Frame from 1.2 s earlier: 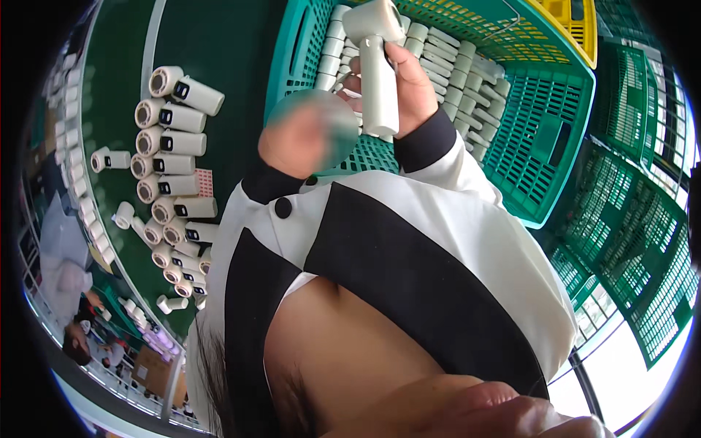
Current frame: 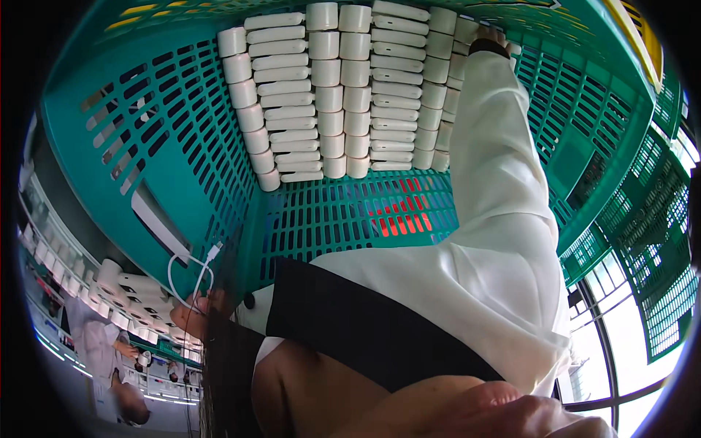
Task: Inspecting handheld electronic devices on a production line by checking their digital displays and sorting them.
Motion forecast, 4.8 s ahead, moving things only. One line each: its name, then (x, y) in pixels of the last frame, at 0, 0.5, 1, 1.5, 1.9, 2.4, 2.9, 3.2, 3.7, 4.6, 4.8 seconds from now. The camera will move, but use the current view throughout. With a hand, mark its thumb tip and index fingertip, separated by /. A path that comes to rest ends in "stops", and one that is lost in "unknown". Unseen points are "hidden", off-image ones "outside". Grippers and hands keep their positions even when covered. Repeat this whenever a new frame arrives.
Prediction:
white charging cable: (188, 276) (195, 263) (187, 234) (171, 315) (206, 310) (203, 298) (203, 298) (203, 298) (203, 298) (203, 298) hidden
white handheld fan: (103, 322) (103, 322) (103, 322) (103, 322) (103, 322) (82, 329) (170, 402) (213, 431) outside outside outside
white handheld fan: (149, 341) (149, 341) (149, 341) (149, 341) (149, 341) (125, 312) (158, 383) (227, 427) outside (245, 427) outside
left hand: (192, 290)/(196, 294) (207, 272)/(200, 269) (195, 298)/(193, 297) (195, 352)/(195, 354) (217, 339)/(213, 339) (127, 294)/(128, 295) (156, 366)/(147, 355) (226, 413)/(205, 405) (242, 417)/(227, 423) (246, 410)/(223, 409) (256, 420)/(233, 423)
right hand: (477, 36)/(479, 28) (311, 162)/(313, 153) (261, 232)/(243, 235) (194, 325)/(179, 329) (89, 241)/(82, 233) (76, 294)/(71, 280) (161, 378)/(157, 362) (206, 413)/(198, 407) (208, 431)/(203, 414) (233, 427)/(216, 420) (242, 424)/(225, 421)

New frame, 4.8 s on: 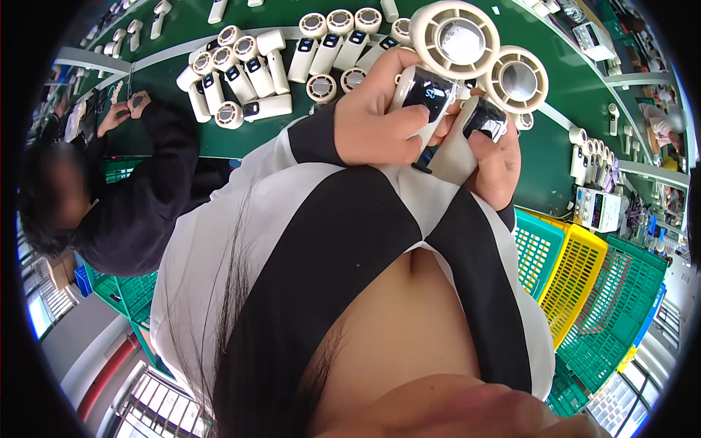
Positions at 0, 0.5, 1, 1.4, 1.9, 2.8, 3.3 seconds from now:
white handheld fan: (429, 90) (425, 95) (422, 98) (426, 99) (436, 95) (450, 90) (449, 94)
left hand: (414, 119)/(439, 66) (405, 125)/(441, 67) (401, 128)/(434, 70) (410, 129)/(430, 75) (414, 129)/(436, 73) (416, 121)/(460, 71) (418, 122)/(461, 72)

